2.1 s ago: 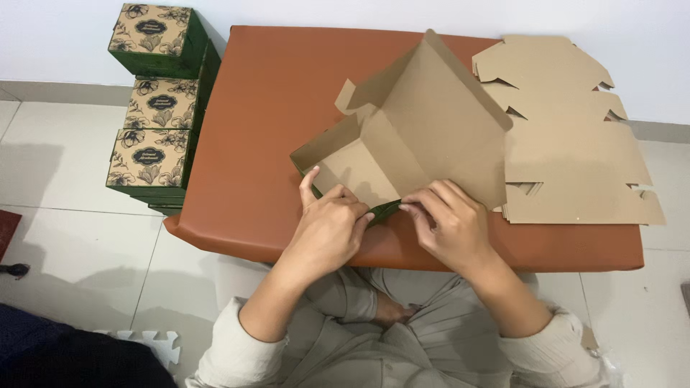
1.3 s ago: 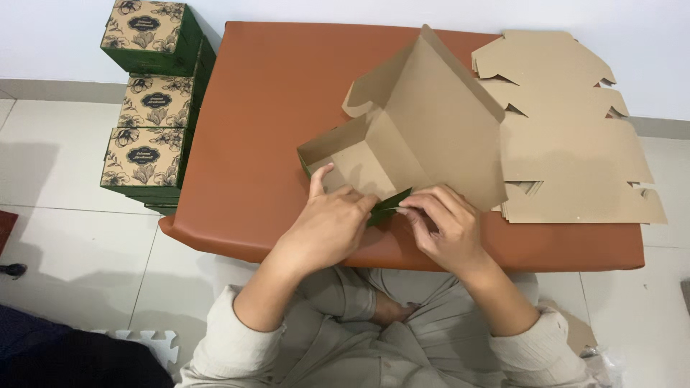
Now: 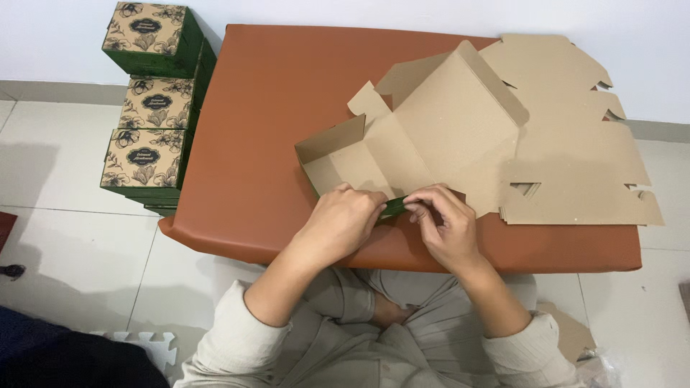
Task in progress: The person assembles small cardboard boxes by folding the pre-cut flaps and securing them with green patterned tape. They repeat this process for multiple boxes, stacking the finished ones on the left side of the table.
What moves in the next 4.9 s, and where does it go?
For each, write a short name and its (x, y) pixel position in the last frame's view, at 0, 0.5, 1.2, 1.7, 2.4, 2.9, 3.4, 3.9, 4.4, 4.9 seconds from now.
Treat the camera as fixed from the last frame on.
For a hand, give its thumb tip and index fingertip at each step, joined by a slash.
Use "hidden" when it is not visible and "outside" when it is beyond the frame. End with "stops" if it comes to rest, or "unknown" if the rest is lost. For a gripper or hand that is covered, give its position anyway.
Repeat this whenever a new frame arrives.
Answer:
green and kraft floral cardboard box: (401, 148) (395, 149) (388, 150) (389, 150) (375, 159) (365, 165) (362, 154) (358, 156) stops
left hand: (374, 207)/(378, 210) (369, 207)/(372, 212) (367, 211)/(372, 199) (360, 220)/(368, 217) (363, 220)/(364, 224) (267, 216)/(284, 197) (295, 187)/(288, 164) (316, 219)/(318, 204) (330, 204)/(319, 198) (329, 198)/(317, 196)
right hand: (410, 200)/(407, 202) (398, 204)/(394, 205) (403, 205)/(392, 202) (399, 199)/(393, 203) (384, 226)/(368, 212) (367, 242)/(377, 224) (379, 225)/(373, 203) (387, 212)/(356, 210) (390, 212)/(356, 185) (380, 213)/(347, 193)

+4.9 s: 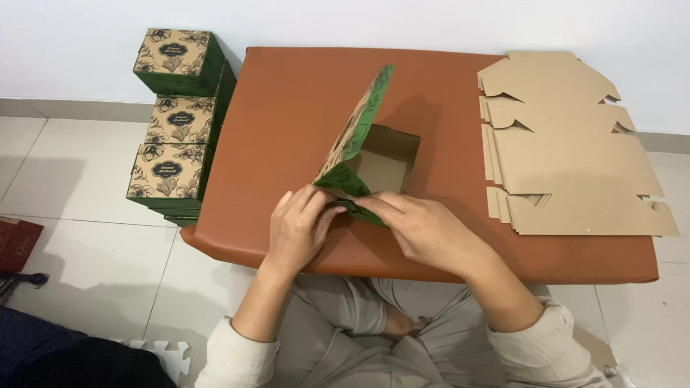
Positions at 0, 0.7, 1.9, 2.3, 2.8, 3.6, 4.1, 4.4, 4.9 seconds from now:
green and kraft floral cardboard box: (369, 167) (361, 163) (365, 163) (370, 166) (373, 160) (368, 158) (350, 159) (349, 156) (341, 153)
left hand: (343, 208)/(332, 206) (341, 209)/(332, 209) (338, 208)/(336, 207) (342, 208)/(340, 200) (349, 206)/(354, 200) (348, 200)/(333, 198) (322, 156)/(291, 175) (298, 137)/(285, 91) (305, 117)/(308, 86)
right hand: (393, 221)/(362, 202) (378, 215)/(360, 203) (373, 215)/(359, 210) (375, 216)/(360, 211) (371, 213)/(359, 194) (408, 102)/(444, 53) (416, 116)/(415, 102) (412, 140)/(406, 103) (395, 134)/(393, 109)

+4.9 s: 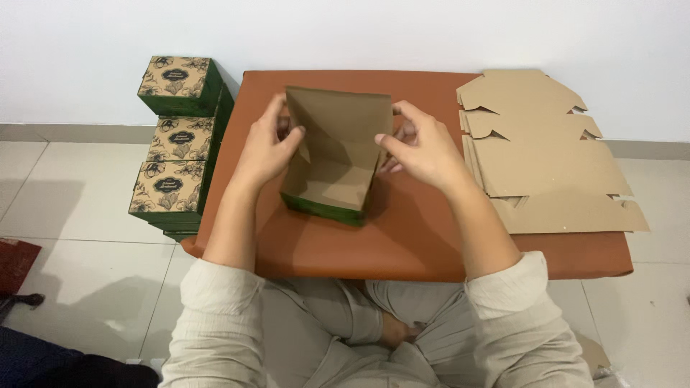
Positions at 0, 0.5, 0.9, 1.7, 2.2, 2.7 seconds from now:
green and kraft floral cardboard box: (334, 160) (336, 174) (335, 172) (331, 156) (329, 155) (333, 159)
left hand: (300, 128)/(303, 100) (306, 172)/(307, 143) (304, 200)/(304, 162) (309, 195)/(310, 182) (310, 198)/(314, 191) (308, 200)/(313, 191)
right hand: (382, 141)/(380, 119) (380, 184)/(378, 146) (370, 220)/(376, 168) (381, 187)/(376, 182) (380, 191)/(373, 186) (388, 193)/(376, 194)

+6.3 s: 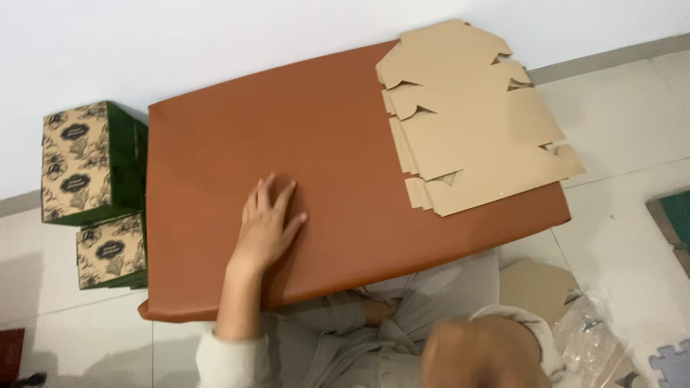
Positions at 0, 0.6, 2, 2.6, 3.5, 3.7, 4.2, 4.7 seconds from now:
die-cut cardboard box blank: (474, 119) (480, 119) (330, 181) (306, 176) (305, 161) stops
left hand: (303, 216)/(292, 186) (310, 246)/(303, 210) (262, 266)/(287, 239) (280, 259)/(291, 240) (290, 227)/(291, 209) (297, 244)/(301, 228) (285, 245)/(290, 233) (292, 236)/(283, 224)
right hand: outside/(414, 387) (445, 213)/(441, 185) (382, 252)/(350, 226) (361, 244)/(341, 231) (341, 204)/(333, 179) (337, 228)/(319, 227) (358, 226)/(350, 221) (349, 204)/(349, 190)

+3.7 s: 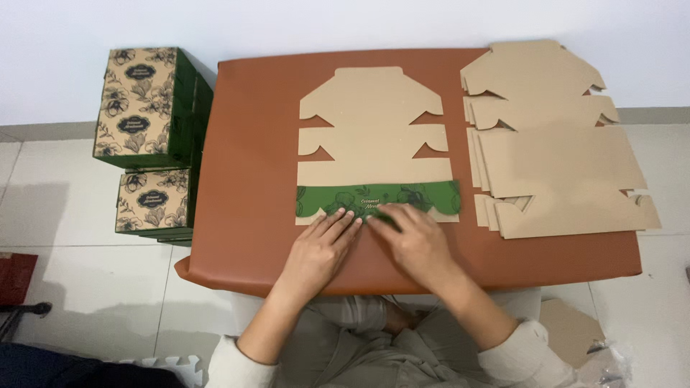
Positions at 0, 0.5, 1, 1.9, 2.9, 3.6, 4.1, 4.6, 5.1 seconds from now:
die-cut cardboard box blank: (374, 151) (371, 151) (372, 153) (365, 176) (370, 185) (370, 183) (371, 182) (369, 185) (356, 213)
left hand: (351, 239)/(359, 223) (341, 237)/(347, 227) (346, 229)/(338, 215) (351, 307)/(353, 225) (311, 191)/(305, 182) (337, 208)/(327, 179) (349, 223)/(322, 182) (333, 224)/(305, 179) (400, 314)/(348, 232)
right hand: (391, 231)/(372, 226) (414, 233)/(406, 227) (414, 210)/(414, 195) (386, 297)/(382, 225) (418, 177)/(417, 170) (397, 202)/(387, 169) (376, 219)/(372, 188) (428, 216)/(421, 181) (401, 233)/(402, 213)

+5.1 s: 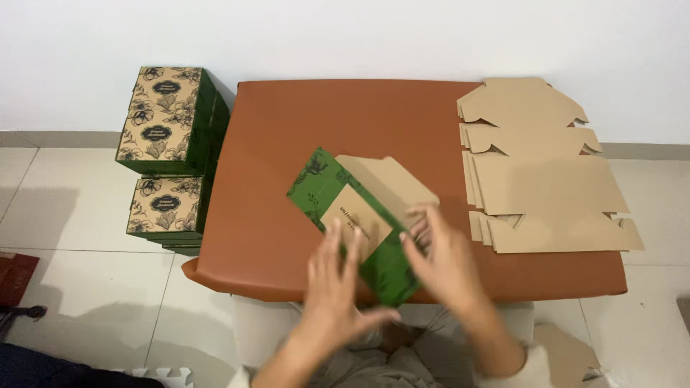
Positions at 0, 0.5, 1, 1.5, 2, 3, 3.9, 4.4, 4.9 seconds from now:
die-cut cardboard box blank: (364, 216) (340, 213) (341, 209) (341, 211) (344, 203) (347, 198) (353, 206) (368, 131) (371, 181)
left hand: (401, 317)/(356, 233) (269, 255)/(273, 238) (279, 180)/(240, 149) (348, 340)/(357, 246) (317, 252)/(330, 248) (339, 250)/(343, 245) (327, 197)/(317, 181) (331, 183)/(329, 177) (343, 256)/(341, 256)
right hand: (405, 237)/(406, 219) (406, 311)/(397, 223) (395, 314)/(385, 261) (388, 302)/(386, 269) (409, 255)/(398, 245) (354, 254)/(345, 243) (376, 197)/(379, 176) (412, 182)/(408, 180) (403, 257)/(399, 255)

